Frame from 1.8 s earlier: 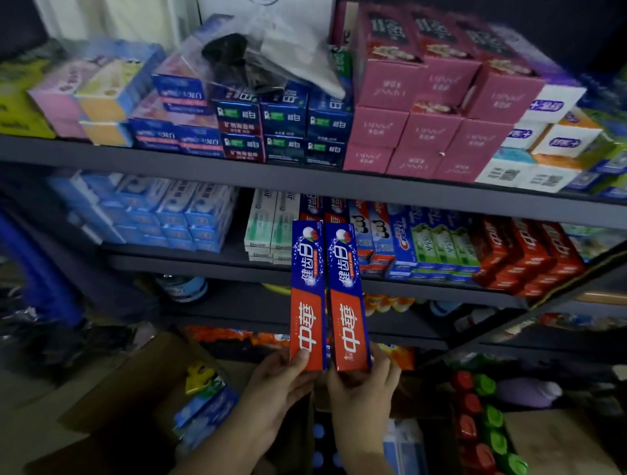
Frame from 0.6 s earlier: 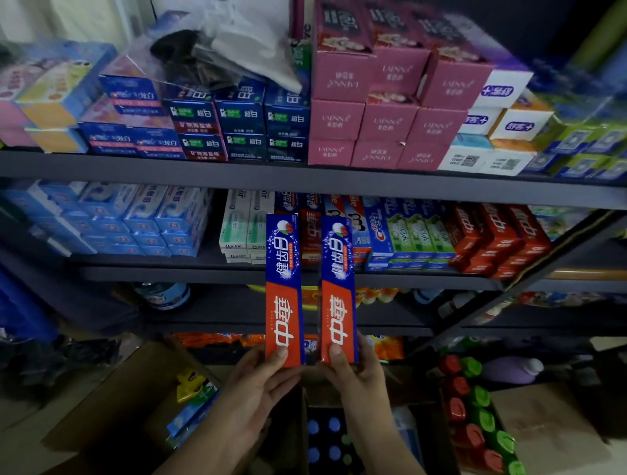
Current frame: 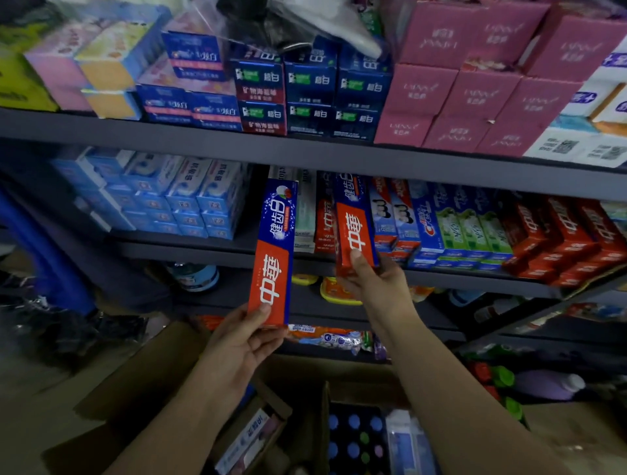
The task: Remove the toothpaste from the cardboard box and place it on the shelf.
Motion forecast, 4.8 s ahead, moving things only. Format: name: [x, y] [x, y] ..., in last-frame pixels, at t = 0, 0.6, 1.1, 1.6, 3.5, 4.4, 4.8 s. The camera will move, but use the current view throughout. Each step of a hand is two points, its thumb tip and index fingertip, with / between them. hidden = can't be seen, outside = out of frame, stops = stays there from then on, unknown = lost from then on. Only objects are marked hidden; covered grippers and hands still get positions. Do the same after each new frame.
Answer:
red and blue Zhonghua toothpaste box: [353, 221] [335, 202] [330, 203] [410, 236] outside outside outside
red and blue Zhonghua toothpaste box: [274, 251] [273, 237] [270, 246] [307, 251] [546, 229] outside [611, 221]
left hand: [269, 311]/[269, 300] [260, 274]/[266, 266] [267, 282]/[260, 266] [289, 289]/[297, 294] [516, 253]/[501, 255] [535, 253]/[532, 255] [463, 273]/[465, 270]
right hand: [352, 250]/[360, 247] [341, 228]/[354, 220] [331, 224]/[347, 226] [422, 269]/[417, 276] outside/[616, 247] [624, 231]/[611, 245] [604, 227]/[584, 241]

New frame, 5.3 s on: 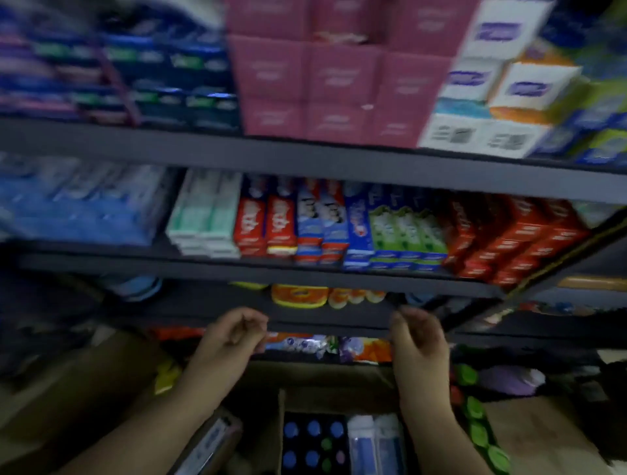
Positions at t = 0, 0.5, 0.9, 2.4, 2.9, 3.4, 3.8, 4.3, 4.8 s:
blue Crest toothpaste box: hidden [168, 417] [168, 417] [168, 422] [158, 428] [124, 457] [93, 471] [110, 471] [111, 470]
blue Crest toothpaste box: hidden [177, 426] [177, 426] hidden [180, 430] [153, 452] [125, 462] [139, 461] [142, 460]
left hand: [261, 328]/[270, 328] outside outside [158, 444]/[158, 440] [162, 446]/[158, 446] [134, 472]/[144, 459] outside/[123, 467] [144, 473]/[141, 466] [144, 474]/[139, 466]
right hand: [394, 313]/[397, 312] [159, 449]/[158, 448] outside unknown

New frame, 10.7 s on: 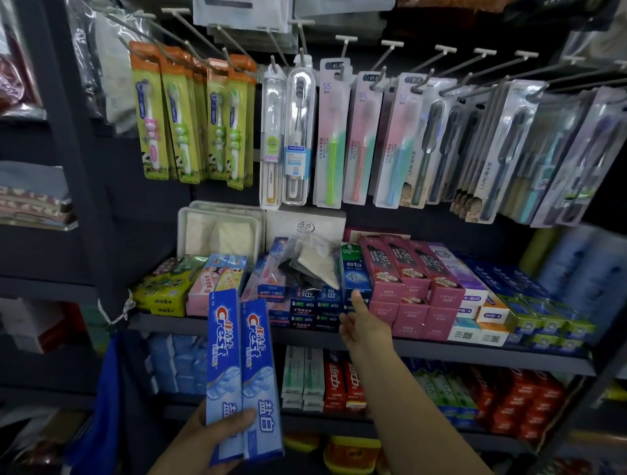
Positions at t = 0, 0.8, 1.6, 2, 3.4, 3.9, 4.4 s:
blue Crest toothpaste box: [224, 372] [322, 375] [392, 460] outside outside outside outside
blue Crest toothpaste box: [261, 378] [371, 380] [486, 448] [437, 449] outside outside outside
left hand: [258, 414]/[252, 374] [351, 412]/[347, 388] outside/[404, 462] outside outside outside outside
right hand: [350, 291]/[344, 311] [365, 440]/[363, 424] outside outside outside outside outside

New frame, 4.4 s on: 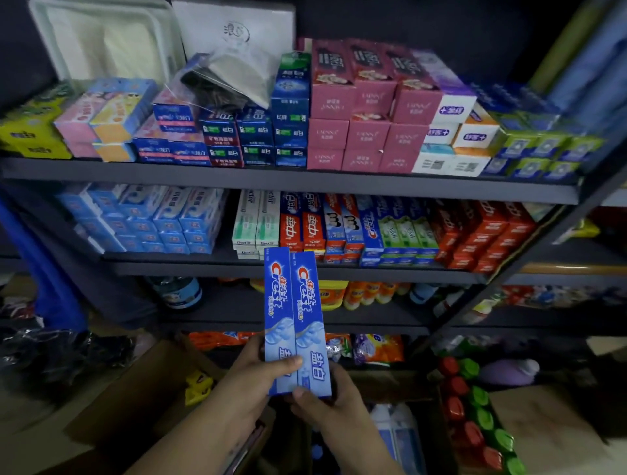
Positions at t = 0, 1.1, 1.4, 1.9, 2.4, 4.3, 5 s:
blue Crest toothpaste box: [279, 319] [309, 345] [304, 336] [274, 312] [321, 339] [299, 299] [319, 284]
blue Crest toothpaste box: [311, 324] [340, 350] [340, 341] [379, 342] [345, 351] [373, 221] [375, 222]
left hand: [304, 363]/[294, 335] [332, 392]/[319, 358] [329, 380]/[317, 348] [283, 335]/[277, 324] [335, 366]/[330, 349] [296, 308]/[302, 308] [327, 308]/[331, 300]
right hand: [280, 397]/[302, 365] [308, 416]/[323, 388] [319, 406]/[329, 385] [412, 307]/[407, 325] [344, 279]/[344, 299] [379, 236]/[380, 249] [329, 336]/[334, 337]

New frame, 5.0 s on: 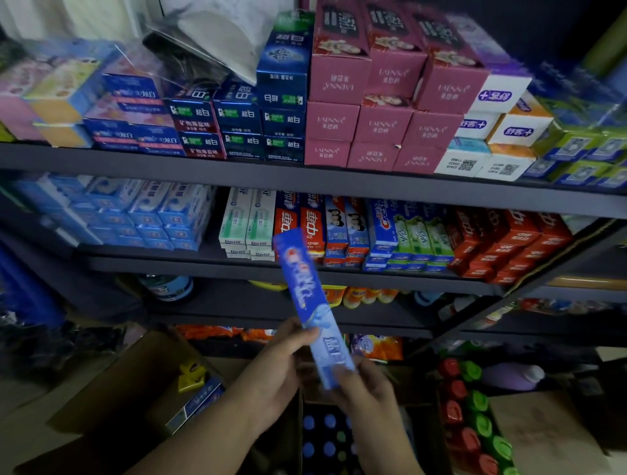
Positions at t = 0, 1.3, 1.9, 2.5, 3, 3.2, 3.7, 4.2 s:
blue Crest toothpaste box: [313, 307] [401, 241] [398, 230] [391, 219] [385, 216] hidden hidden hidden
left hand: [321, 333]/[327, 320] [305, 346]/[310, 347] [295, 348]/[300, 348] [288, 358]/[292, 360] [176, 412]/[180, 410] outside/[113, 472] outside [176, 464]/[177, 460]
right hand: [322, 364]/[328, 364] [398, 233]/[397, 252] [397, 246]/[401, 253] [388, 228]/[391, 234] [301, 338]/[300, 336] [238, 401]/[236, 397] [193, 448]/[189, 453] [205, 438]/[208, 431]

